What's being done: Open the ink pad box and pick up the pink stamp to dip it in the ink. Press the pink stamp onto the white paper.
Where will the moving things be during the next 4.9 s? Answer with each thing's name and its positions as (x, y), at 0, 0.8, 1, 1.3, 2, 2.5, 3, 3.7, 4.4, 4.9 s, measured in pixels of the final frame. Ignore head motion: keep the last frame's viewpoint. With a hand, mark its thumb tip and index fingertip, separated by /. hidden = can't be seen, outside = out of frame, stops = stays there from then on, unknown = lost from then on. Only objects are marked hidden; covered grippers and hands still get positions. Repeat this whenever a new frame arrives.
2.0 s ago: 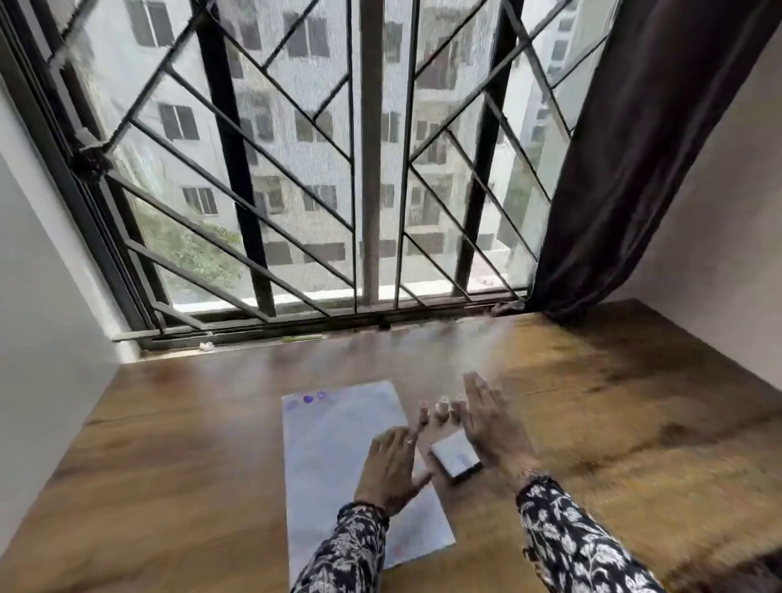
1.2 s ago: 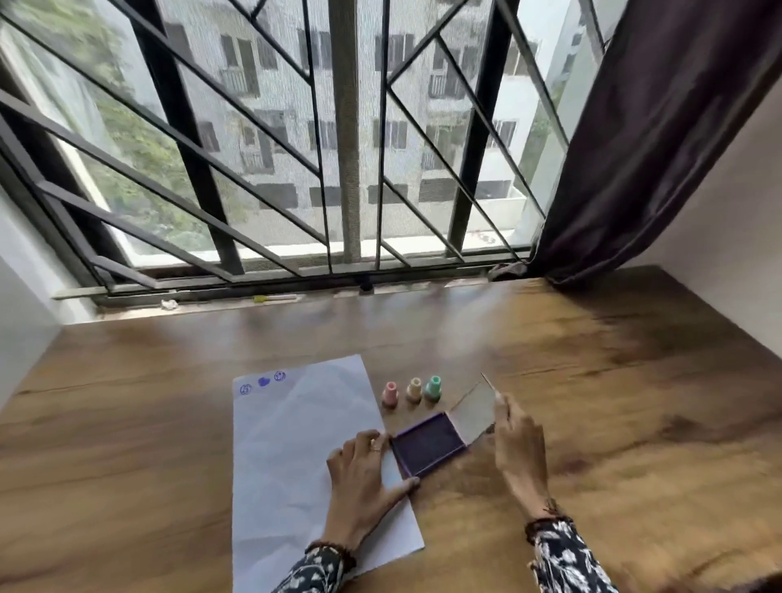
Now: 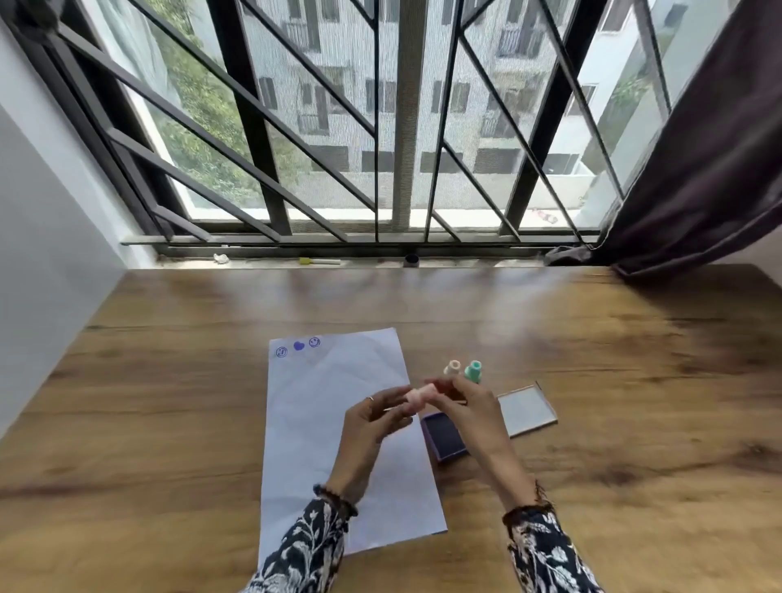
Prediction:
pink stamp: (422, 395) (465, 411) (468, 422) (444, 426) (442, 419) (338, 341) (330, 341) (358, 330) (461, 380) (442, 365)
pink stamp's cap with yellow smiley: hidden (415, 387) (417, 383) (417, 383) (417, 383) (417, 383) (417, 383) (417, 379) (417, 374) (430, 370)
left hand: (413, 408)/(416, 390) (421, 384)/(420, 373) (430, 403)/(418, 365) (443, 452)/(427, 403) (438, 451)/(424, 393) (317, 364)/(300, 326) (308, 356)/(296, 327) (304, 360)/(296, 322) (422, 379)/(423, 371) (430, 374)/(436, 360)
right hand: (423, 391)/(420, 382) (475, 410)/(465, 403) (464, 414)/(463, 408) (439, 422)/(438, 422) (443, 409)/(441, 415) (334, 333)/(333, 334) (334, 336)/(333, 333) (351, 327)/(350, 325) (458, 377)/(453, 372) (437, 358)/(443, 352)

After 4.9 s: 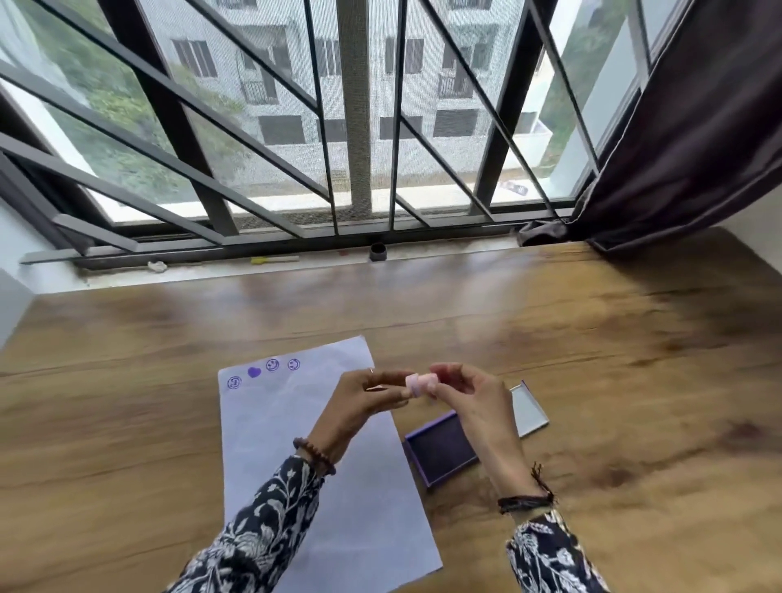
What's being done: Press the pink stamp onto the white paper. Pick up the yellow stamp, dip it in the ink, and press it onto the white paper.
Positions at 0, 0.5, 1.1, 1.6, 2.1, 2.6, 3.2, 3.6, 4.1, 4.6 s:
pink stamp: (423, 384) (402, 374) (399, 382) stops
pale yellow stamp: hidden hidden (433, 389) (439, 405) (455, 429) (430, 441) (327, 368) (315, 361) (319, 357) (340, 373)
cream stamp cap with orange sticker: hidden hidden (420, 391) (426, 404) (405, 420) (406, 423) (278, 393) (272, 404) (276, 406) (306, 378)
left hand: (410, 394)/(416, 376) (403, 386)/(402, 369) (413, 391)/(420, 381) (436, 414)/(433, 404) (410, 421)/(408, 414) (410, 425)/(405, 420) (286, 402)/(279, 388) (276, 405)/(279, 395) (282, 405)/(276, 380) (309, 384)/(307, 374)
right hand: (417, 381)/(423, 374) (422, 362)/(414, 352) (431, 391)/(422, 379) (446, 385)/(430, 399) (446, 422)/(448, 422) (426, 426)/(424, 423) (317, 364)/(316, 365) (312, 378)/(303, 363) (315, 349)/(311, 348) (326, 369)/(334, 357)

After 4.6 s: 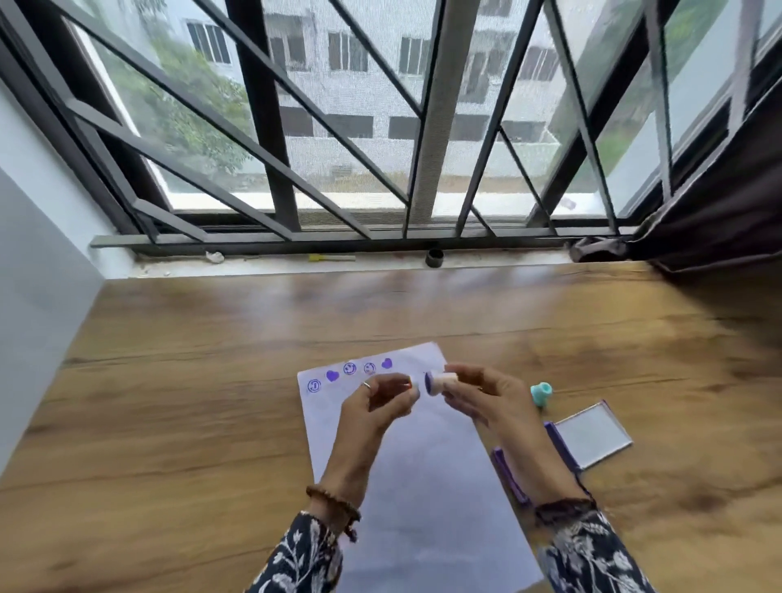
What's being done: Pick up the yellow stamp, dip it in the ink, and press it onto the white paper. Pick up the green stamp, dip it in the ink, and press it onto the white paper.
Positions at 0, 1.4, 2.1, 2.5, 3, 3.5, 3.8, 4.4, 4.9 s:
pale yellow stamp: (441, 383) (505, 396) stops
green stamp: (540, 393) (540, 392) (555, 415) (549, 462) (538, 460) (507, 420) (430, 362) (410, 356) (416, 349)
green stamp cap: hidden hidden (540, 417) (498, 433) (505, 437) (429, 409) (379, 403) (372, 405) (374, 408)
left hand: (415, 393)/(414, 383) (485, 421)/(490, 404) (545, 429)/(543, 405) (502, 438)/(501, 427) (508, 440)/(510, 430) (433, 419)/(433, 401) (381, 413)/(382, 398) (375, 415)/(374, 399) (376, 417)/(377, 401)
right hand: (443, 380)/(442, 367) (542, 390)/(537, 369) (572, 411)/(553, 412) (548, 464)/(551, 458) (536, 454)/(535, 445) (502, 425)/(506, 424) (420, 362)/(422, 358) (408, 353)/(408, 346) (408, 351)/(413, 347)

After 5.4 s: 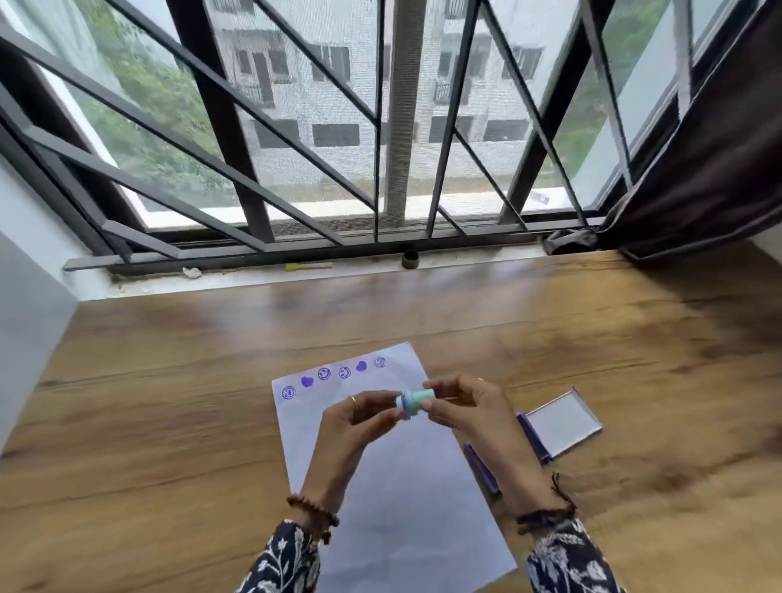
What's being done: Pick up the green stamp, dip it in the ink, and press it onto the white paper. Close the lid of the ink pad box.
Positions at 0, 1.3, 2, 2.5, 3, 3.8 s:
white ink pad box lid: (563, 423) (537, 429) (540, 410) (498, 442) (501, 453) (493, 440)
green stamp: (417, 400) (500, 380) stops
left hand: (401, 414)/(405, 400) (505, 492)/(468, 435) (500, 489)/(467, 435) (498, 489)/(462, 434) (491, 483)/(461, 435) (494, 485)/(464, 427)
right hand: (421, 402)/(420, 387) (547, 393)/(544, 383) (568, 415)/(571, 409) (491, 469)/(511, 431) (483, 473)/(519, 431) (473, 459)/(513, 423)

